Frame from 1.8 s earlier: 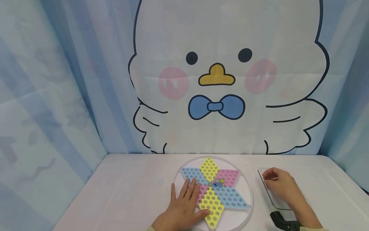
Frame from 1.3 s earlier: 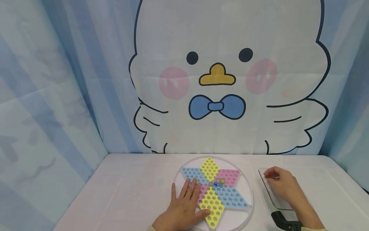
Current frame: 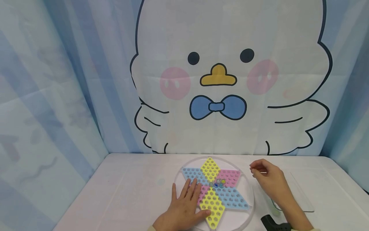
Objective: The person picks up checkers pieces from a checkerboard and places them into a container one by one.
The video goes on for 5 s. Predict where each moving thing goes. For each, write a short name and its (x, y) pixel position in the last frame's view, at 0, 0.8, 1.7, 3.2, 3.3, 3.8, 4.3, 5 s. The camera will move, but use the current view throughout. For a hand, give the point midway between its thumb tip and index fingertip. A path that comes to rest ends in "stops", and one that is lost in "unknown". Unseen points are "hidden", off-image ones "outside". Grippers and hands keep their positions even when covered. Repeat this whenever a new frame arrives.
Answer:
yellow-green glass marble: (223, 182) (223, 182) (223, 181) (226, 177) (227, 176) (234, 172) (242, 168) (254, 168)
right hand: (251, 166) (229, 175) (224, 179) (226, 174) (227, 173) (234, 168) (242, 164) (254, 162)

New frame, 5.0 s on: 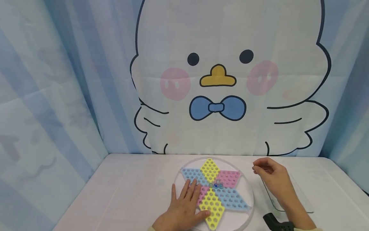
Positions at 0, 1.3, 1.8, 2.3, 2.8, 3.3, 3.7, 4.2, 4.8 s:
yellow-green glass marble: (254, 168) (265, 176) (264, 180) (264, 183) (275, 208) stops
right hand: (253, 163) (264, 172) (263, 177) (264, 179) (265, 174) (262, 167) (252, 165) (238, 170) (225, 178)

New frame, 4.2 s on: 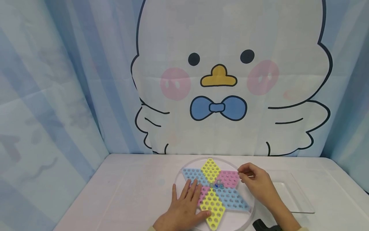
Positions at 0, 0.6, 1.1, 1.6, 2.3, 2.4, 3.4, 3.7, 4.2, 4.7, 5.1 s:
light blue glass marble: (221, 186) (221, 186) (221, 186) (221, 186) (221, 185) (221, 186) (232, 175) (235, 173) (242, 170) (250, 168) (257, 168)
right hand: (239, 171) (225, 179) (222, 184) (221, 186) (221, 185) (221, 185) (233, 173) (236, 170) (242, 166) (250, 164) (256, 164)

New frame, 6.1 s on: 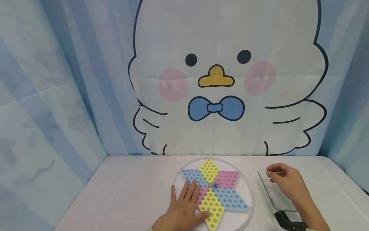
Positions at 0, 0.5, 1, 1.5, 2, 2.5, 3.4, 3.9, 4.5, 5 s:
light blue glass marble: (268, 173) (266, 178) (265, 182) (267, 189) (268, 198) stops
right hand: (268, 168) (267, 174) (266, 179) (266, 172) (263, 165) (250, 166) (226, 176) (218, 179) stops

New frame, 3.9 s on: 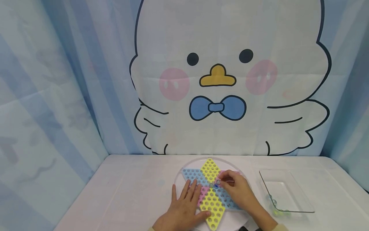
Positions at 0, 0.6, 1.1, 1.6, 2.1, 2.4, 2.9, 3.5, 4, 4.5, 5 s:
clear glass marble: (218, 182) (218, 182) (218, 182) (220, 180) (228, 175) (233, 173) (244, 170) (255, 169) (265, 170) (267, 175) (266, 180)
right hand: (220, 179) (218, 180) (218, 180) (220, 178) (228, 173) (233, 170) (244, 166) (255, 165) (264, 167) (267, 171) (266, 177)

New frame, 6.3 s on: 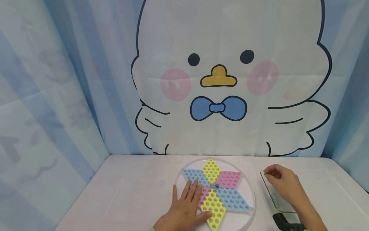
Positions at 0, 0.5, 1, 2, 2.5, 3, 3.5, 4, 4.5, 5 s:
dark blue glass marble: (217, 187) (217, 187) (217, 187) (217, 187) (217, 186) (216, 186) (217, 185) (217, 184) (222, 181) (236, 173)
right hand: (265, 172) (257, 168) (244, 170) (219, 183) (217, 184) (217, 185) (217, 183) (217, 182) (223, 178) (236, 170)

